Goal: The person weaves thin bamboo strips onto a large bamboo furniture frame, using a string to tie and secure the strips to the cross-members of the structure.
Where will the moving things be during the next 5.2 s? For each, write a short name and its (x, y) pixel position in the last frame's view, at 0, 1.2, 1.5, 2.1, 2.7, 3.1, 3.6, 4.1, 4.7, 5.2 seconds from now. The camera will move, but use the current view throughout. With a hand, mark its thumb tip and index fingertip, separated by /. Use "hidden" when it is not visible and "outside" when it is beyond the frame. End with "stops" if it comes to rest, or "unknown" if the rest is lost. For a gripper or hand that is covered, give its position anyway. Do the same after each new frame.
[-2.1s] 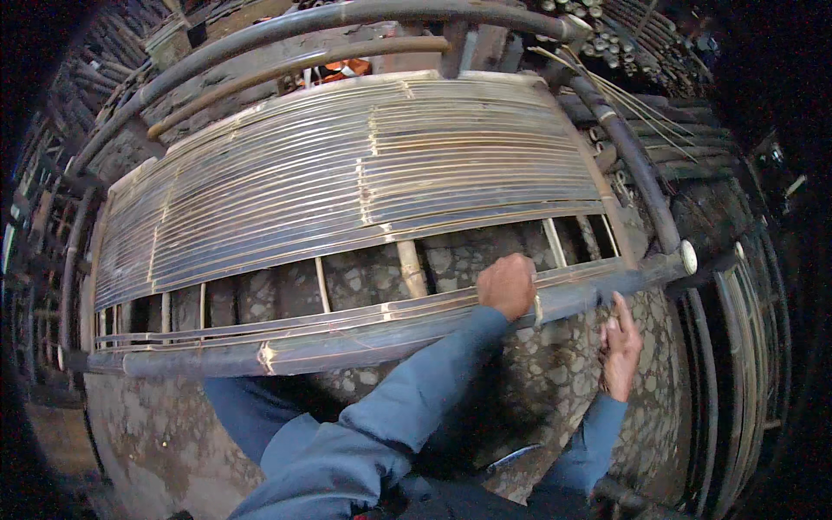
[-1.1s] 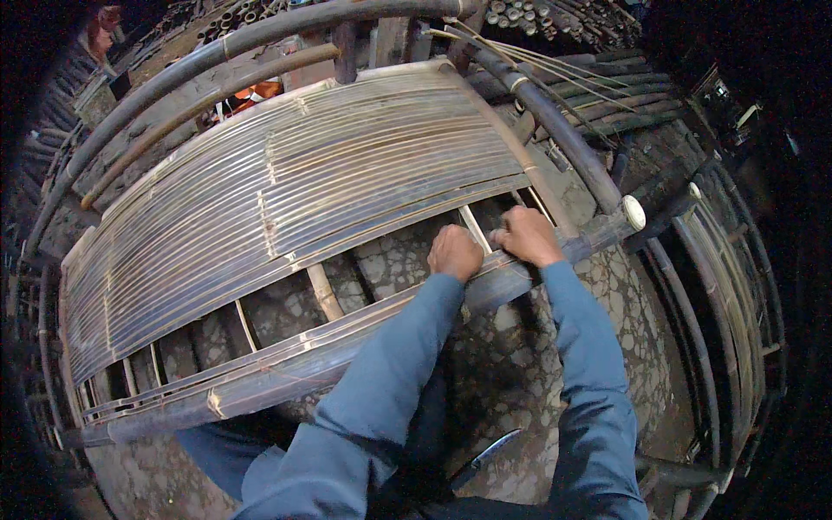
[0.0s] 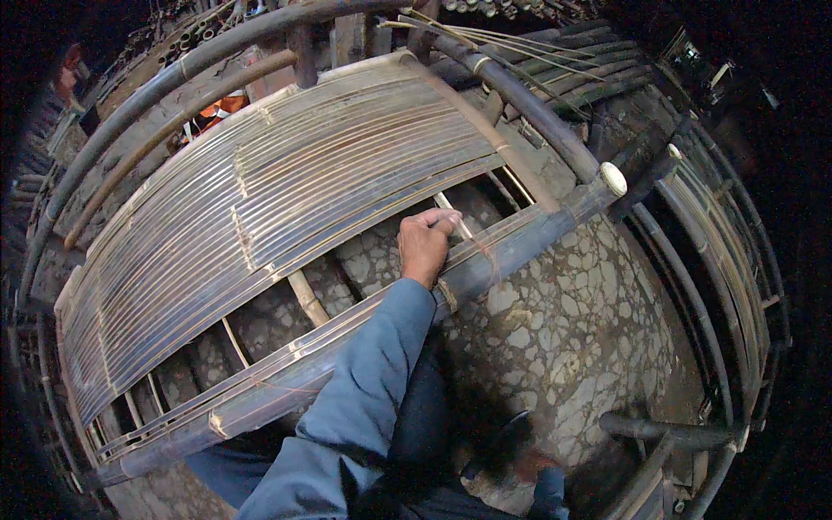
thin reddish string: (486, 257) (481, 250) (543, 259) (552, 307) (501, 253) (533, 239) (517, 229) (488, 232) (460, 220) (467, 220)
long thin bamboo strip: hidden hidden hidden hidden hidden (250, 293) (218, 369) (216, 376) (218, 364) (221, 366)
left hand: (443, 220)/(445, 216) (431, 222)/(431, 213) (497, 235)/(492, 221) (595, 385)/(594, 380) (502, 315)/(499, 308) (426, 224)/(400, 189) (451, 238)/(439, 239) (433, 250)/(426, 251) (442, 228)/(434, 227) (446, 219)/(444, 215)
right hand: (526, 454)/(530, 444) (495, 285)/(506, 269) (640, 286)/(627, 293) (647, 391)/(638, 396) (536, 269)/(528, 275) (629, 265)/(618, 264) (574, 222)/(562, 226) (516, 227)/(508, 219) (459, 211)/(460, 209) (482, 207)/(474, 212)

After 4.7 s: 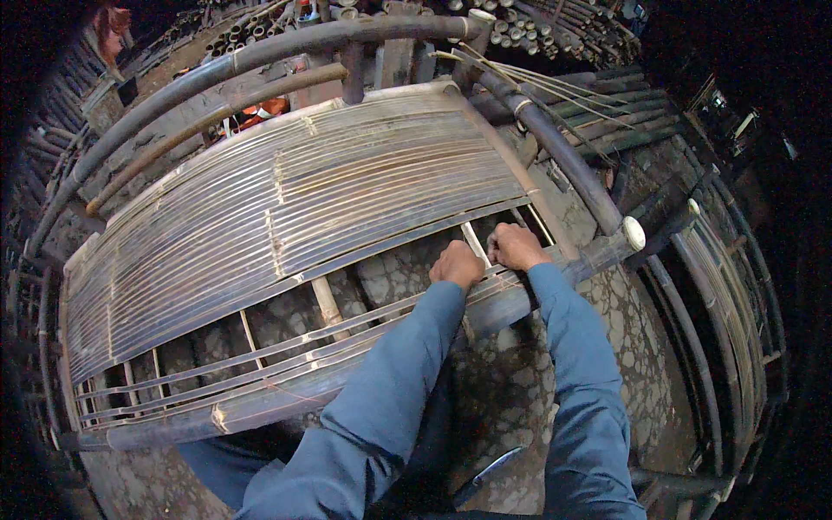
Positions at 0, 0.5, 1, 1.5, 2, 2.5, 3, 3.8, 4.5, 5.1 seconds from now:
thin reddish string: (491, 257) (498, 259) (549, 286) (583, 289) (568, 363) (489, 268) stops
thin reddish string: hidden hidden hidden hidden hidden (264, 380) (298, 404) (263, 361) (250, 380) (289, 396)
long thin bamboo strip: (234, 355) (237, 358) (223, 361) (223, 361) (223, 361) (223, 361) (208, 364) (196, 341) stops
long thin bamboo strip: (237, 380) (237, 380) (237, 380) (237, 380) (237, 380) (237, 380) (237, 380) (243, 382) (217, 384) (217, 384)
left hand: (475, 263)/(467, 261) (481, 256)/(480, 251) (491, 265)/(495, 262) (478, 257)/(475, 258) (460, 245)/(455, 242) (447, 401)/(461, 376) (241, 376)/(240, 363) (274, 354)/(278, 345) (240, 344)/(243, 347) (266, 369)/(253, 340)
right hand: (493, 249)/(494, 247) (517, 249)/(508, 252) (604, 315)/(609, 313) (702, 295)/(706, 291) (695, 442)/(700, 447) (407, 405)/(427, 379) (440, 392)/(445, 398) (310, 336)/(312, 335) (337, 351)/(345, 378) (539, 385)/(529, 381)

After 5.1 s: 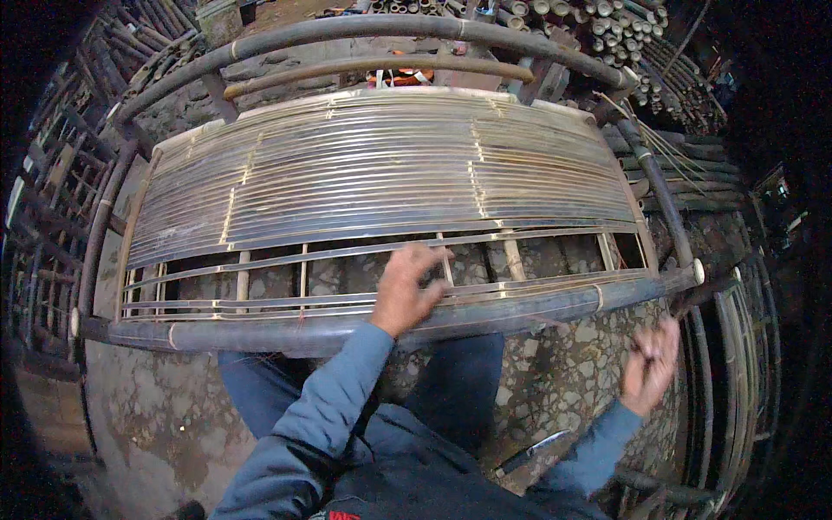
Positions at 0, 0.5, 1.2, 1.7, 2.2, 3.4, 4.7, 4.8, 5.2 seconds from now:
thin reddish string: (533, 299) (475, 353) (511, 300) (466, 272) (461, 270) (506, 300) (511, 335) (502, 332) (474, 315)
left hand: (452, 289)/(451, 260) (496, 442)/(522, 435) (434, 282)/(427, 279) (433, 284)/(431, 287) (432, 277)/(431, 267) (433, 270)/(432, 266) (433, 269)/(433, 266) (445, 269)/(445, 267) (437, 267)/(438, 264)
right hand: (660, 327)/(654, 324) (586, 397)/(585, 399) (605, 304)/(593, 305) (479, 283)/(475, 267) (484, 268)/(484, 261) (690, 408)/(706, 398) (628, 444)/(628, 442) (582, 468)/(586, 469) (570, 449)/(585, 450)

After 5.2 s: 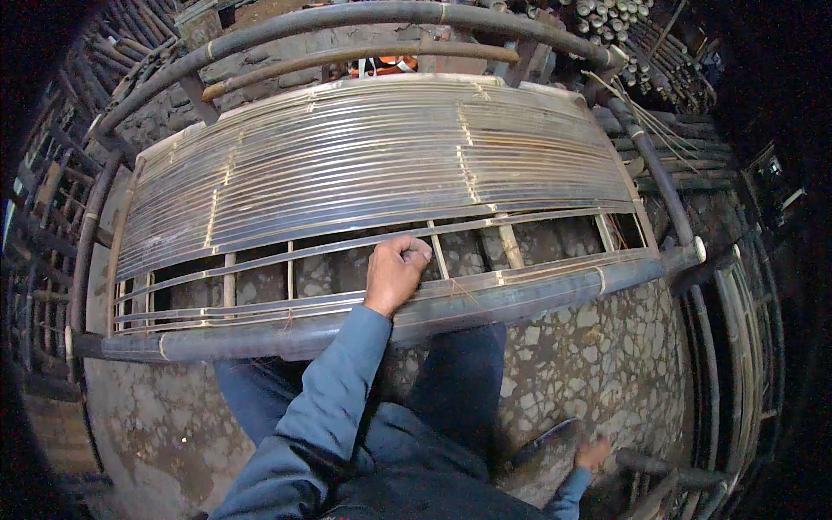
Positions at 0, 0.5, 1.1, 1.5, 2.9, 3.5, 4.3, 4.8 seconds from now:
thin reddish string: (474, 305) (473, 288) (560, 320) (466, 270) (480, 293) (431, 264) stops
thin reddish string: (290, 318) (290, 318) (290, 318) (290, 318) (290, 318) (290, 318) (311, 336) (351, 338)
long thin bamboo strip: (359, 242) (359, 242) (352, 241) (360, 270) (220, 278) stops
left hand: (432, 258)/(433, 254) (437, 281)/(429, 267) (427, 264)/(423, 232) (432, 256)/(422, 255) (433, 237)/(432, 231) (283, 368)/(236, 361) (333, 340)/(322, 313) (407, 415)/(394, 410)
right hand: (581, 439)/(597, 438) (531, 320)/(517, 329) (644, 356)/(636, 357) (489, 256)/(486, 241) (565, 483)/(573, 481) (414, 422)/(396, 404) (449, 326)/(433, 345) (626, 434)/(625, 434)

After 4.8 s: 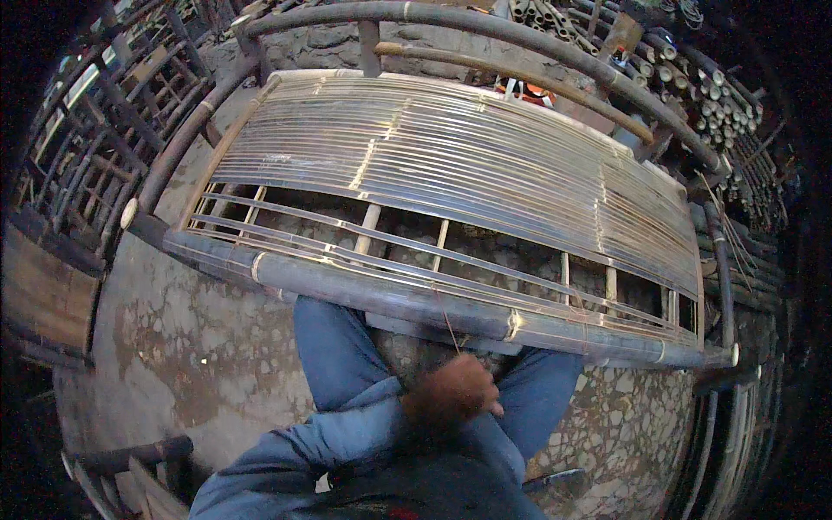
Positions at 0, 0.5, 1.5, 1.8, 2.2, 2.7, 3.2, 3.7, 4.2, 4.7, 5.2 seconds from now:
thin reddish string: (450, 328) (462, 370) (448, 264) (443, 267) (464, 291) (502, 311) (471, 358) (489, 323) (502, 374) (459, 333) (498, 291)
long thin bamboo strip: (373, 234) (373, 234) (373, 234) (373, 234) (373, 234) (373, 234) (373, 234) (373, 234) (373, 234) (373, 234) (370, 215)
left hand: (486, 412)/(476, 405) (503, 474)/(501, 461) (422, 263)/(426, 256) (424, 265)/(429, 264) (436, 258)/(438, 258) (422, 245)/(412, 253) (415, 243)/(408, 247) (421, 252)/(419, 250) (486, 366)/(467, 358) (515, 434)/(498, 427) (436, 229)/(428, 218)
right hand: (629, 487)/(626, 488) (450, 338)/(450, 336) (470, 263)/(468, 257) (445, 266)/(450, 266) (453, 263)/(439, 251) (667, 424)/(681, 413) (577, 490)/(579, 486) (554, 388)/(547, 392) (672, 468)/(666, 478) (538, 347)/(530, 346) (613, 276)/(594, 281)

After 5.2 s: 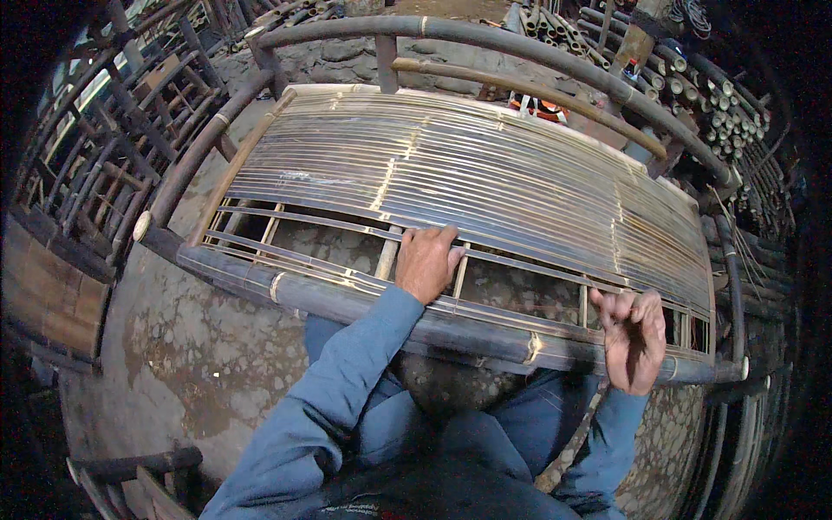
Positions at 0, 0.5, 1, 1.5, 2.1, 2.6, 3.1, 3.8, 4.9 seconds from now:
thin reddish string: (526, 318) (467, 273) (479, 276) (531, 292) (520, 354) (480, 290) stops
thin reddish string: (255, 257) (255, 257) (255, 257) (255, 257) (255, 257) (255, 257) (250, 288) (271, 284) (295, 258)
long thin bamboo strip: (397, 237) (395, 261) (395, 260) (387, 255) stops
long thin bamboo strip: (378, 281) (378, 281) (378, 281) (378, 281) (378, 281) (378, 281) (378, 281) (378, 281) (405, 293)
left hand: (462, 251)/(454, 239) (444, 269)/(452, 260) (453, 260)/(457, 258) (447, 257)/(446, 256) (458, 267)/(455, 267) (405, 253)/(392, 229) (241, 310)/(243, 317) (293, 293)/(285, 286) (275, 249)/(276, 247)
right hand: (637, 305)/(619, 309) (488, 270)/(488, 260) (490, 263)/(483, 262) (604, 345)/(614, 338) outside (632, 380)/(634, 373) (282, 295)/(276, 304) (280, 280)/(281, 306) (304, 246)/(306, 241)

